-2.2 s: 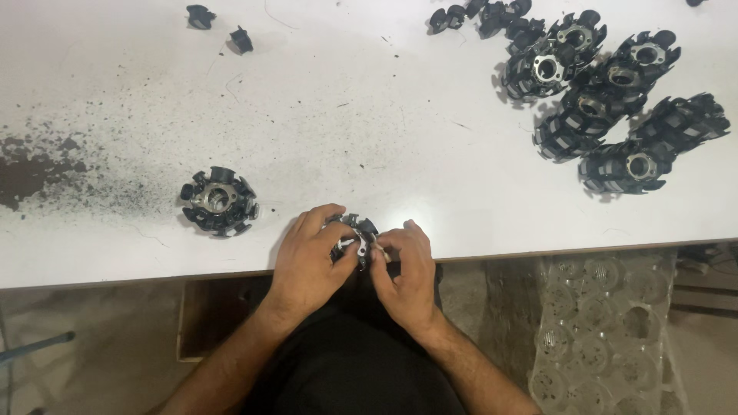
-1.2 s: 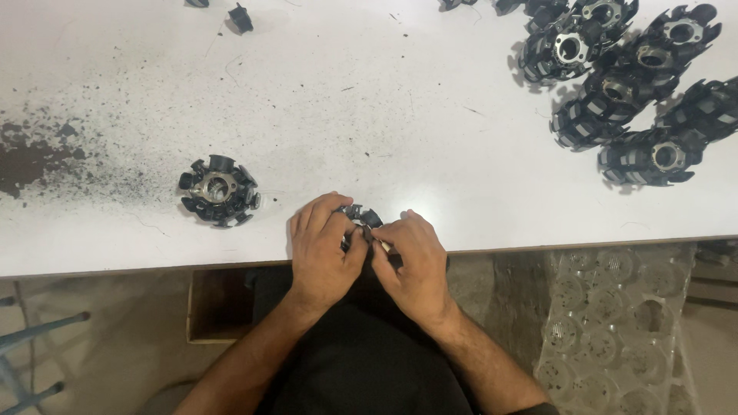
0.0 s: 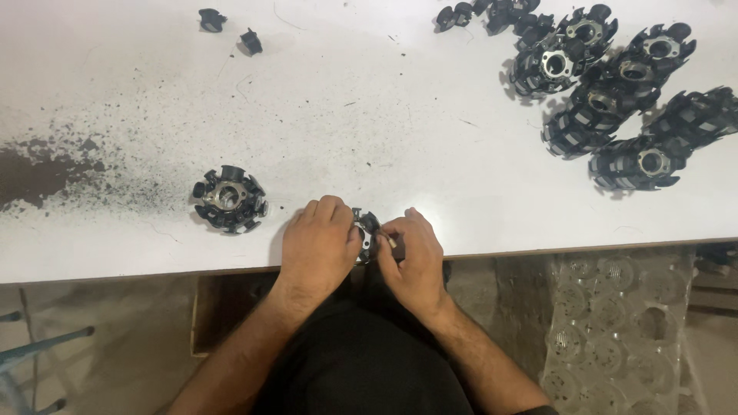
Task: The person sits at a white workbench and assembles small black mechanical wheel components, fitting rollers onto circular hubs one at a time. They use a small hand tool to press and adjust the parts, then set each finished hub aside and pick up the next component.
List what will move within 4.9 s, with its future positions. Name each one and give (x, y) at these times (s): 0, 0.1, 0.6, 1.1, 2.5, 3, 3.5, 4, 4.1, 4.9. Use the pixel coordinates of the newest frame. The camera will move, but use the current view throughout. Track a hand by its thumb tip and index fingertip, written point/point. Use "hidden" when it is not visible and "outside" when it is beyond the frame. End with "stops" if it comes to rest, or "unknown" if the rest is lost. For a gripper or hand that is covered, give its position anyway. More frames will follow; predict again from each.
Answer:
small blade tool with pale handle: (390, 241) (391, 240) (395, 231) (385, 236) (443, 213) (443, 244) (384, 247) stops
black hub with metal center: (355, 236) (355, 237) (361, 231) (371, 236) (434, 187) (446, 181) stops
black hub with metal center: (227, 196) (227, 196) (227, 196) (227, 196) (243, 188) (350, 239) (359, 238) stops
left hand: (354, 232)/(344, 219) (353, 234)/(346, 217) (352, 224)/(353, 213) (362, 226)/(361, 216) (282, 212)/(214, 142) (377, 282)/(377, 205) (361, 243)/(356, 231) (367, 247)/(359, 239) (367, 242)/(358, 239) (357, 239)/(348, 239)
right hand: (381, 237)/(384, 231) (382, 236)/(386, 229) (385, 227)/(389, 220) (385, 242)/(387, 234) (444, 221)/(453, 214) (438, 251)/(452, 240) (385, 254)/(389, 241) (383, 253)/(384, 241) (383, 254)/(384, 241) (377, 252)/(377, 241)

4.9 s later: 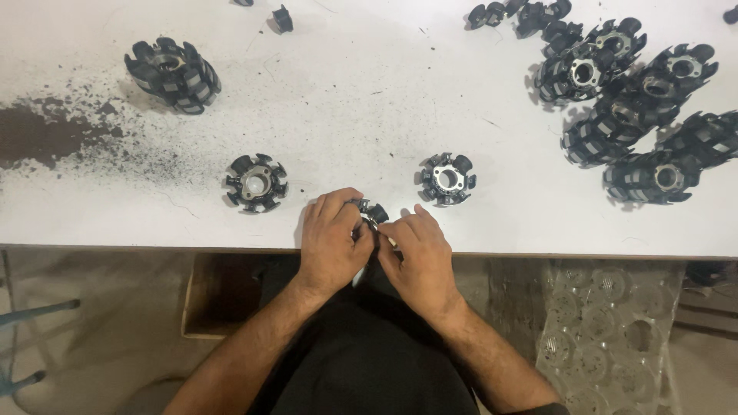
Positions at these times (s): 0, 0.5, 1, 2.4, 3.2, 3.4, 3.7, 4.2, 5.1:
small blade tool with pale handle: (389, 239) (392, 229) (398, 230) hidden (505, 188) (453, 225) (386, 235) stops
black hub with metal center: (363, 226) (357, 228) (360, 230) (370, 235) (485, 184) stops
black hub with metal center: (255, 183) (255, 183) (255, 183) (255, 183) (348, 221) (353, 225) stops
left hand: (364, 225)/(356, 224) (360, 228)/(350, 213) (358, 220)/(359, 212) (357, 236)/(357, 222) (356, 254)/(365, 180) (369, 245)/(372, 216) (359, 229)/(353, 219) (357, 231)/(351, 221) (353, 225)/(347, 226)
right hand: (382, 239)/(384, 228) (385, 232)/(390, 225) (387, 229)/(395, 223) (376, 244)/(380, 235) (497, 192)/(508, 186) (451, 232)/(461, 222) (381, 240)/(387, 228) (374, 238)/(378, 225) (373, 235)/(376, 225)

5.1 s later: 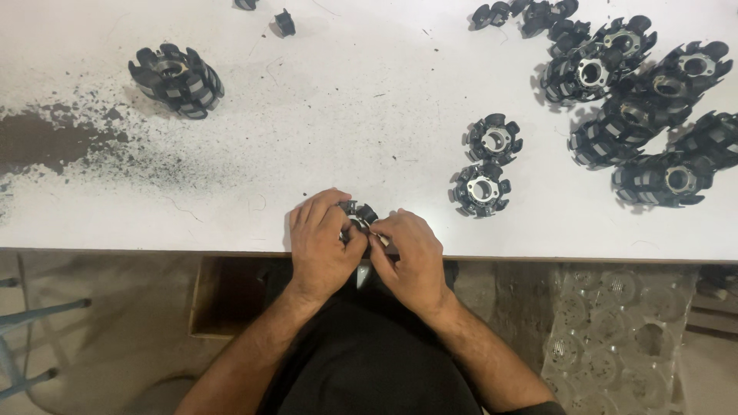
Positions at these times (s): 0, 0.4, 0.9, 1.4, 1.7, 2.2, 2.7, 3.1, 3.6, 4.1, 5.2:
small blade tool with pale handle: (381, 239) (377, 241) (374, 241) (378, 241) (373, 242) (369, 242) (375, 233) (374, 232) (367, 244) (363, 245) (494, 182)
black hub with metal center: (354, 227) (348, 229) (347, 229) (349, 232) (347, 233) (343, 236) (341, 232) (343, 233) (350, 238) (350, 239) (481, 190)
black hub with metal center: (168, 71) (168, 71) (168, 71) (168, 71) (168, 71) (168, 71) (168, 71) (168, 71) (168, 71) (168, 71) (208, 141)
black hub with metal center: (180, 84) (180, 84) (180, 84) (180, 84) (180, 84) (180, 84) (180, 84) (180, 84) (180, 84) (180, 84) (222, 155)
left hand: (353, 228)/(347, 229) (354, 233)/(346, 222) (350, 234)/(346, 225) (352, 229)/(344, 231) (350, 230)/(342, 232) (340, 226)/(331, 226) (339, 225)/(331, 213) (331, 230)/(333, 216) (340, 229)/(337, 218) (333, 238)/(333, 222) (263, 186)/(185, 101)
right hand: (372, 238)/(374, 229) (369, 242)/(371, 231) (365, 242)/(367, 230) (369, 242)/(375, 232) (365, 242)/(366, 233) (362, 243)/(365, 233) (366, 233)/(370, 223) (366, 233)/(369, 224) (361, 249)/(362, 237) (359, 249)/(360, 237) (490, 186)/(499, 179)

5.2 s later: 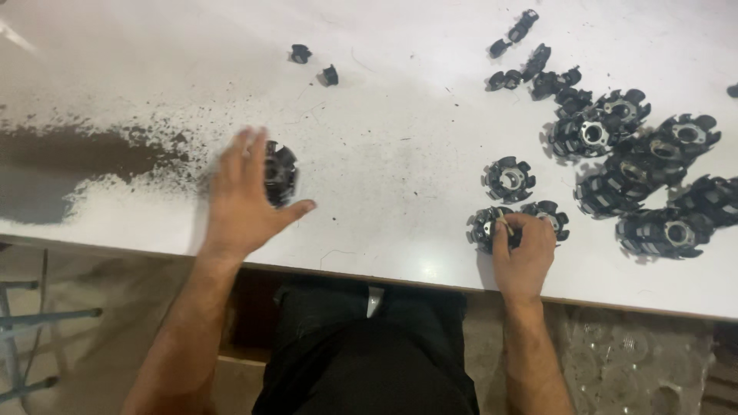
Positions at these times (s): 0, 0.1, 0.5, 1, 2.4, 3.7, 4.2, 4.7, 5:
small blade tool with pale handle: (504, 224) (506, 221) (492, 245) (432, 267) (419, 263) (419, 263) (417, 266) (487, 226) (536, 199)
black hub with metal center: (492, 229) (493, 229) (520, 232) stops
black hub with metal center: (263, 169) (278, 174) (381, 251) (396, 255) (395, 254) (401, 259) (402, 260) (402, 259) (464, 184)
black hub with metal center: (271, 182) (285, 184) (294, 187) stops
left hand: (306, 210)/(257, 138) (311, 198)/(272, 134) (397, 283)/(390, 209) (403, 262)/(394, 245) (397, 254)/(391, 253) (392, 247)/(391, 239) (387, 254)/(388, 240) (388, 255)/(388, 244) (341, 210)/(304, 168)
right hand: (500, 226)/(509, 221) (500, 223)/(510, 219) (489, 249)/(498, 244) (428, 271)/(434, 258) (414, 264)/(416, 253) (413, 267)/(419, 257) (411, 271)/(416, 260) (405, 269)/(408, 258) (524, 206)/(535, 203)

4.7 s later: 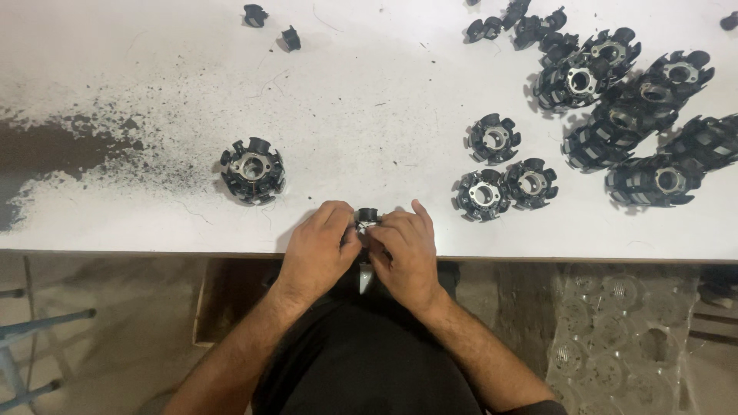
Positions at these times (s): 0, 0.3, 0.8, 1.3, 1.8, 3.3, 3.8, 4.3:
small blade tool with pale handle: (448, 192) (496, 158) (456, 219) (389, 241) stops
black hub with metal center: (366, 234) (424, 149) (499, 56) stops
black hub with metal center: (251, 167) (251, 169) (360, 232) stops
left hand: (350, 231)/(349, 220) (293, 189)/(243, 146) (377, 263)/(373, 183) (371, 240)/(364, 225) (367, 237)/(364, 229) (369, 239)/(365, 231) (365, 230)/(356, 230) (361, 228)/(354, 224)
right hand: (370, 244)/(371, 233) (485, 167)/(495, 163) (453, 224)/(460, 217) (387, 248)/(392, 237) (384, 244)/(387, 234) stops

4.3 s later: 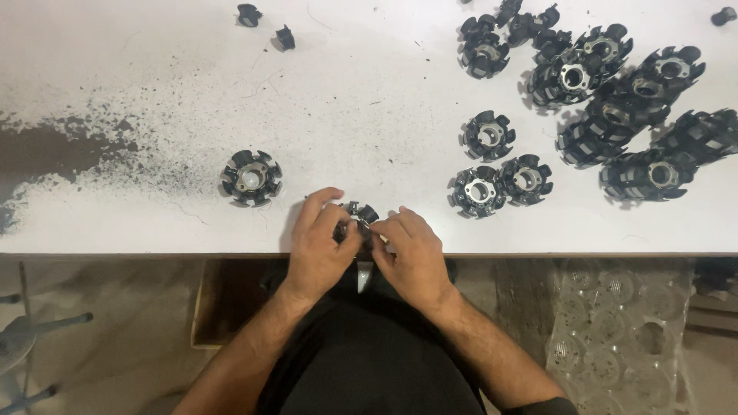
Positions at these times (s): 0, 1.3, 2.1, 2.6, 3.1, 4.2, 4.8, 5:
small blade tool with pale handle: (379, 235) (390, 224) (382, 233) (381, 237) hidden (391, 237) stops
black hub with metal center: (354, 228) (361, 228) (366, 229) (367, 231) (372, 230) (445, 157) stops
black hub with metal center: (251, 178) (251, 178) (251, 178) (251, 178) (251, 178) (360, 230) stops
left hand: (354, 224)/(347, 220) (357, 221)/(356, 210) (354, 223)/(352, 213) (351, 229)/(352, 216) (358, 232)/(356, 221) (368, 235)/(358, 223) (371, 234)/(366, 229) (367, 229)/(361, 229)
right hand: (374, 237)/(375, 229) (383, 228)/(385, 214) (376, 237)/(379, 224) (376, 242)/(379, 230) (378, 231)/(380, 221) (387, 243)/(391, 230) stops

